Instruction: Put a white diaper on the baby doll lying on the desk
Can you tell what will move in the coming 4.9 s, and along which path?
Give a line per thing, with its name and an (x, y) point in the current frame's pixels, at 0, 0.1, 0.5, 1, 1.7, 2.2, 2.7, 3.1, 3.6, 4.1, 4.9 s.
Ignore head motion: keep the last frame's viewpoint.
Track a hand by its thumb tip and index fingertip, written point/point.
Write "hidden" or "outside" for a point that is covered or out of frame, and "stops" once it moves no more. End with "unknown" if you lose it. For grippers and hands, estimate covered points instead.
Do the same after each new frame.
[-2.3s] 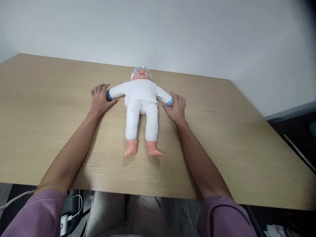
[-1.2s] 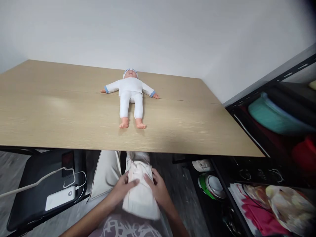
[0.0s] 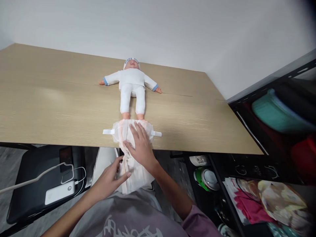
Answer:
baby doll in white outfit: (132, 82) (132, 82) (132, 82) (134, 82) (136, 72) (130, 72) (131, 81) (131, 83) (131, 82) (130, 88) (130, 88)
white diaper: (132, 155) (133, 152) (133, 151) (132, 145) (130, 113) (130, 108) (130, 107) (130, 107) (129, 105) (132, 84) (131, 93)
left hand: (131, 174)/(127, 159) (124, 171)/(124, 158) (122, 116)/(137, 109) (141, 113)/(146, 113) (147, 78)/(143, 73) (144, 85)/(145, 77) (132, 105)/(133, 95) (115, 114)/(123, 112) (123, 119)/(124, 113) (127, 75)/(123, 79) (126, 77)/(126, 75)
right hand: (125, 141)/(129, 126) (125, 139)/(127, 125) (126, 139)/(126, 127) (126, 138)/(126, 124) (121, 99)/(124, 90) (128, 98)/(127, 96) (139, 105)/(135, 95) (145, 115)/(139, 114) (139, 121)/(136, 111) (141, 78)/(142, 85) (147, 92)/(148, 95)

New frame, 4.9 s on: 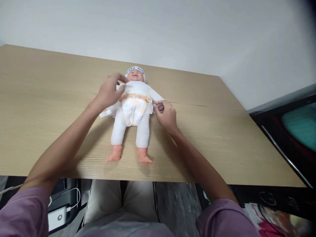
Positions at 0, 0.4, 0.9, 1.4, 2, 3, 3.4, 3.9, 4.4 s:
white diaper: (134, 108) (135, 111) (136, 112) (133, 111) (132, 111) (124, 111) (126, 111) stops
left hand: (128, 86)/(128, 84) (151, 109)/(148, 100) (149, 111)/(148, 99) (148, 110)/(147, 98) (127, 98)/(126, 92) (115, 103)/(112, 103) (113, 111)/(104, 113) (128, 89)/(126, 100) (126, 95)/(121, 101)
right hand: (154, 104)/(155, 105) (151, 111)/(156, 113) (156, 109)/(160, 114) (143, 98)/(147, 102) (149, 105)/(143, 98) (124, 97)/(124, 94) (123, 97)/(124, 95) (123, 98)/(122, 89) (128, 96)/(125, 87)

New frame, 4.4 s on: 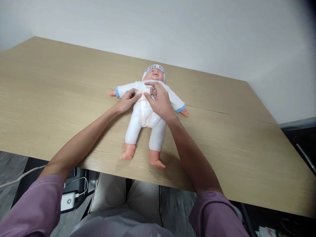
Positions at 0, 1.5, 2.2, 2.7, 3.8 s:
baby doll in white outfit: (150, 97) (150, 97) (150, 97) (150, 97) (160, 142)
white diaper: (147, 110) (150, 111) (150, 113) (149, 113) (171, 169)
left hand: (144, 93)/(138, 98) (146, 124)/(140, 123) (147, 125)/(140, 121) (145, 118)/(144, 116) (131, 149)/(119, 138)
right hand: (146, 94)/(144, 85) (149, 129)/(150, 126) (151, 123)/(154, 127) (155, 123)/(158, 126) (180, 128)/(180, 122)

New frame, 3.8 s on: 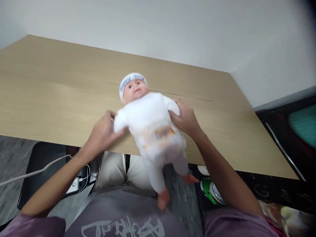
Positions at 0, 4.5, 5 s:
baby doll in white outfit: (150, 122) (136, 191) (138, 191)
white diaper: (159, 143) (149, 207) (155, 209)
right hand: (166, 110)/(167, 106) (155, 191)/(154, 183) (159, 177)/(157, 177)

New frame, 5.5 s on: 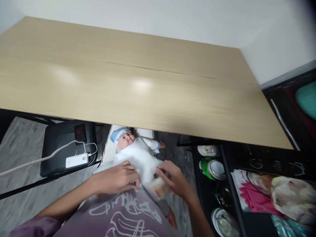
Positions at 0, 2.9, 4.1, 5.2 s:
baby doll in white outfit: (140, 161) (131, 165) (126, 179) (144, 94)
white diaper: (159, 186) (150, 156) hidden (144, 153)
left hand: (138, 188)/(137, 186) (150, 186)/(157, 177) unknown
right hand: (157, 169)/(155, 173) (152, 131)/(152, 129) (135, 149)/(132, 137) (164, 91)/(167, 86)

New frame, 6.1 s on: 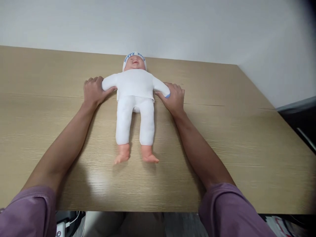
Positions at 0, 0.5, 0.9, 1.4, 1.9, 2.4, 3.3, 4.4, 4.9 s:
baby doll in white outfit: (135, 92) (134, 93) (134, 93) (134, 93) (134, 93) (134, 93) (134, 93) (134, 92) (131, 85)
white diaper: (146, 224) (146, 224) (146, 224) (146, 224) outside outside (134, 231) (136, 209) (135, 143)
left hand: (112, 85)/(103, 89) (101, 98)/(95, 94) (101, 121)/(87, 109) outside/(124, 236) outside outside outside (157, 151)/(165, 142) (158, 119)/(159, 92)
right hand: (156, 91)/(162, 85) (162, 101)/(175, 90) (167, 129)/(169, 118) (166, 228)/(168, 216) outside outside (121, 202)/(121, 176) (123, 182)/(122, 160) (121, 122)/(123, 109)

